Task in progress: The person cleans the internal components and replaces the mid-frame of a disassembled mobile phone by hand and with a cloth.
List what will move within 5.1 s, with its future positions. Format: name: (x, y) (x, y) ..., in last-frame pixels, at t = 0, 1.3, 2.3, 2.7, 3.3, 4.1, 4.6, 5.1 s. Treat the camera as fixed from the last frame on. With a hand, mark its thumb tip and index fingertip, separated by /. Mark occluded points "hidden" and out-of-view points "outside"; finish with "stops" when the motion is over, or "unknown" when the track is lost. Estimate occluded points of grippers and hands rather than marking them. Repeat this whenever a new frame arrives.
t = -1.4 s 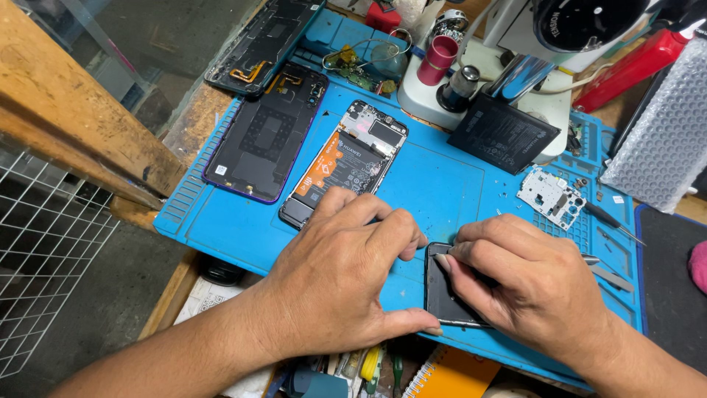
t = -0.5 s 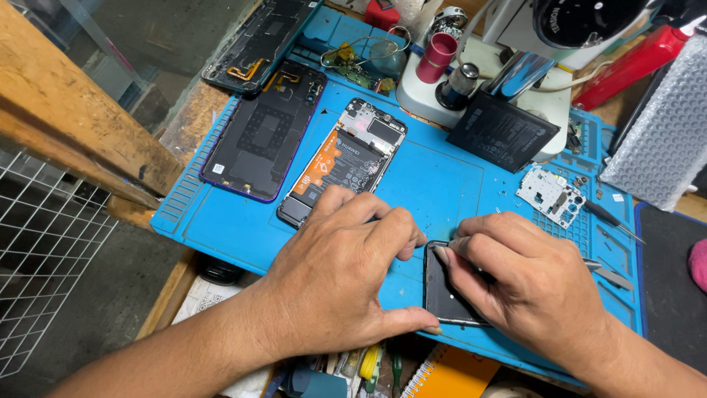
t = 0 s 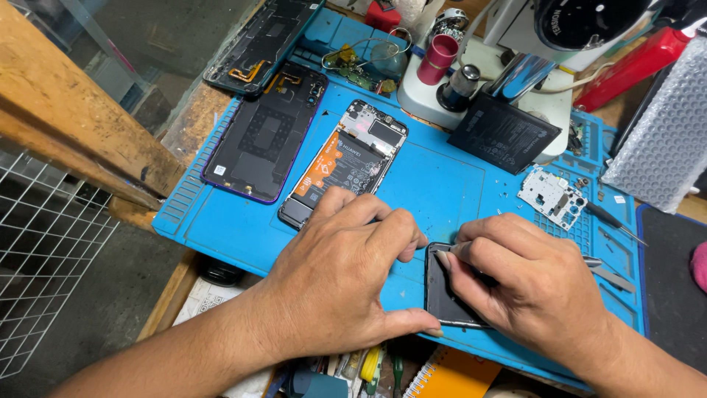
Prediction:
black phone mid-frame with screen: (455, 290) (453, 289) (454, 289) (489, 289) (499, 211) (425, 193) (418, 208) (422, 220)
silver precision craft knife: (591, 262) (589, 263) (592, 264) hidden hidden (605, 235) (599, 241) (595, 244)
left hand: (430, 333)/(409, 254) (426, 334)/(405, 257) (429, 330)/(407, 253) (441, 333)/(431, 245) (520, 352)/(599, 342) (442, 273)/(423, 106) (443, 288)/(415, 118) (446, 299)/(419, 131)
right hand: (447, 267)/(470, 264) (446, 268)/(468, 262) (446, 263)/(470, 260) (470, 337)/(476, 225) (528, 169)/(507, 202) (456, 237)/(455, 217) (453, 247)/(451, 227) (452, 248)/(448, 227)

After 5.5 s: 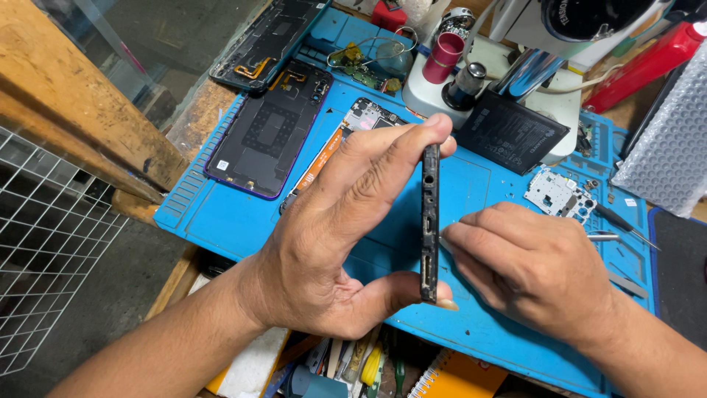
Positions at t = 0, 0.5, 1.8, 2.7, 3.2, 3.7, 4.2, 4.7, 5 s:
black phone mid-frame with screen: (430, 223) (429, 236) (438, 212) (435, 206) (404, 216) (408, 223) (421, 269) (426, 263) (426, 264)
silver precision craft knife: (602, 235) (605, 245) (593, 245) (598, 251) (601, 252) (603, 252) (603, 207) (609, 233) (609, 236)
left hand: (441, 294)/(423, 132) (439, 302)/(426, 147) (435, 338)/(465, 329) (419, 352)/(444, 313) (431, 295)/(400, 123) (433, 298)/(407, 128) (415, 334)/(432, 311) (402, 349)/(413, 353) (401, 349)/(413, 356)
right hand: (456, 257)/(451, 234) (456, 258)/(450, 232) (458, 260)/(453, 239) (456, 261)/(451, 237) (456, 250)/(453, 226) (456, 254)/(451, 231) (478, 238)/(470, 214) (453, 247)/(456, 224) (456, 244)/(459, 223)

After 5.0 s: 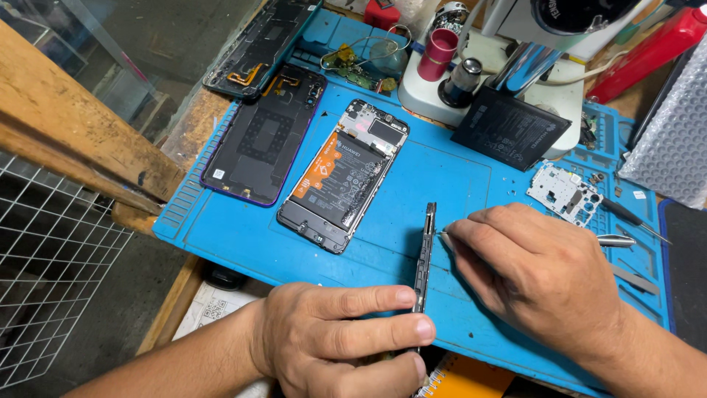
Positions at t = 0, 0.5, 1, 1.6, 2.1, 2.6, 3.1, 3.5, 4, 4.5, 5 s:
silver precision craft knife: (614, 240) (608, 249) (613, 252) (608, 251) (607, 263) (604, 255) (602, 259) (598, 255) (593, 245) (597, 252) (597, 251)
left hand: (402, 362)/(414, 370) (405, 358)/(417, 368) (408, 353)/(419, 366) (412, 348)/(420, 363) (406, 350)/(417, 365) (408, 350)/(419, 363) (410, 344)/(420, 363) (405, 348)/(414, 364) (406, 347)/(414, 362) (406, 348)/(416, 365) (405, 358)/(418, 365)
right hand: (457, 251)/(459, 230) (452, 258)/(453, 241) (457, 254)/(456, 232) (454, 250)/(454, 228) (452, 274)/(451, 252) (454, 255)/(452, 233) (454, 259)/(454, 235) (450, 259)/(452, 241) (449, 248)/(452, 234) (448, 249)/(451, 237) (451, 243)/(453, 230)

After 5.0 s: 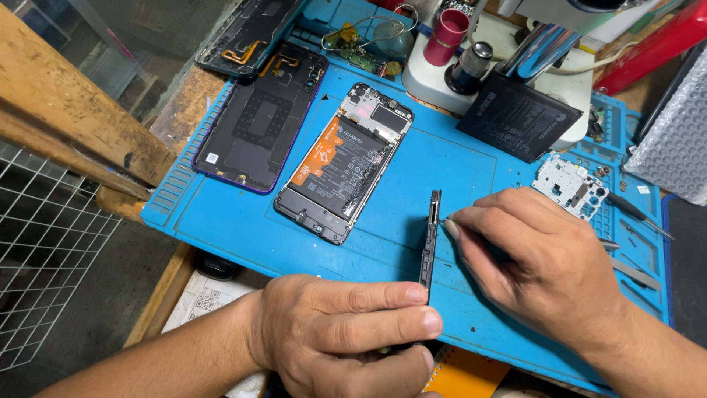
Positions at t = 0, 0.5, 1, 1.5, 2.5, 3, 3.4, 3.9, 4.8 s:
black phone mid-frame with screen: (428, 265) (427, 265) (425, 269) (422, 273) (421, 282) (423, 280) (427, 275) (497, 269) (449, 154)
silver precision craft knife: (610, 245) (612, 251) (618, 281) (621, 324) outside outside hidden hidden (481, 188)
left hand: (409, 352)/(423, 360) (411, 355)/(427, 361) (417, 371)/(430, 373) (400, 381)/outside (414, 376)/outside (413, 376)/outside (416, 365)/(439, 395) outside (481, 165)/(459, 17)
right hand: (456, 235)/(459, 221) (456, 252)/(455, 231) (455, 293)/(447, 265) (452, 331)/(440, 297) (456, 390)/(441, 354) outside/(437, 393) (540, 351)/(514, 310) (509, 237)/(473, 199) (486, 196)/(493, 181)

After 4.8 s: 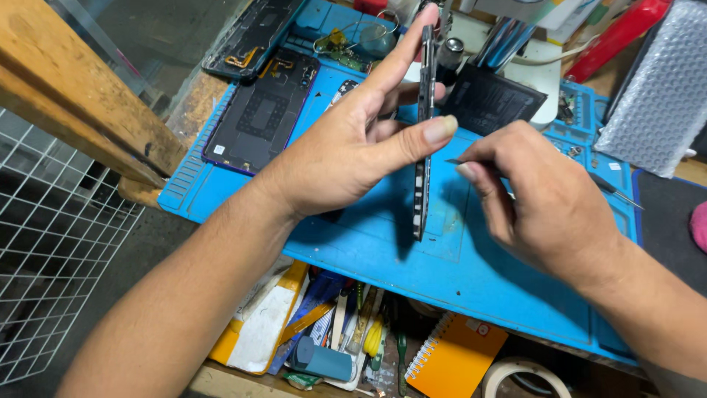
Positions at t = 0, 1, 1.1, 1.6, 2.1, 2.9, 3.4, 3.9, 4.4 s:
black phone mid-frame with screen: (424, 127) (426, 147) (426, 148) (424, 148) (422, 153) (413, 146) (406, 135) (410, 138) (414, 143)
silver precision craft knife: (457, 161) (588, 181) (587, 181) (586, 186) (583, 206) (564, 187) (573, 188) (562, 187) hidden
left hand: (449, 132)/(428, 6) (447, 125)/(451, 65) (448, 124)/(452, 64) (450, 121)/(449, 62) (443, 130)/(442, 60) (433, 116)/(435, 72) (423, 99)/(427, 84) (428, 108)/(434, 73) (431, 114)/(434, 76)
right hand: (462, 169)/(468, 154) (442, 172)/(452, 159) (442, 172)/(452, 159) (444, 191)/(444, 177) (451, 222)/(446, 202) (437, 210)/(434, 191) (440, 202)/(443, 187) (433, 189)/(439, 182) (434, 189)/(442, 182)

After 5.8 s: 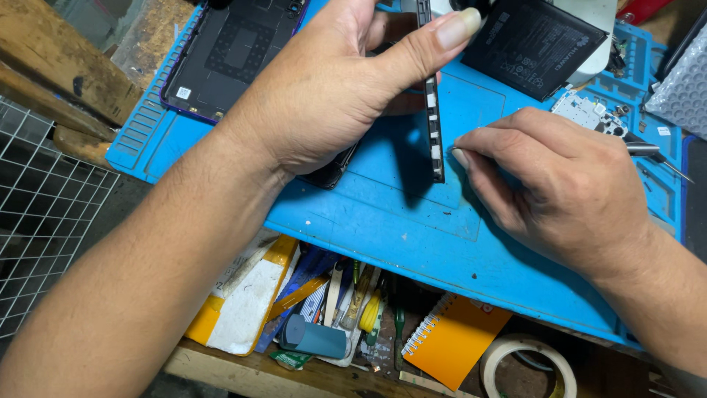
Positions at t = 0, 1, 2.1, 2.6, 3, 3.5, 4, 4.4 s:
black phone mid-frame with screen: (432, 88) (435, 90) (436, 108) (440, 113) (425, 137) (451, 145) (526, 310) (466, 257)
silver precision craft knife: (642, 148) (642, 158) (640, 162) (647, 172) (638, 163) (643, 160) (671, 144) hidden
left hand: (457, 30)/(458, 28) (470, 32)/(463, 34) (463, 76)/outside (449, 207)/outside (437, 272)/(413, 127) (458, 279)/(453, 148) (503, 381)/(554, 372) (468, 348)/(514, 248)
right hand: (456, 160)/(467, 146) (457, 167)/(465, 150) (463, 174)/(469, 162) (462, 183)/(472, 162) (458, 192)/(460, 173) (465, 200)/(469, 168) (481, 174)/(488, 152) (511, 208)/(560, 123)

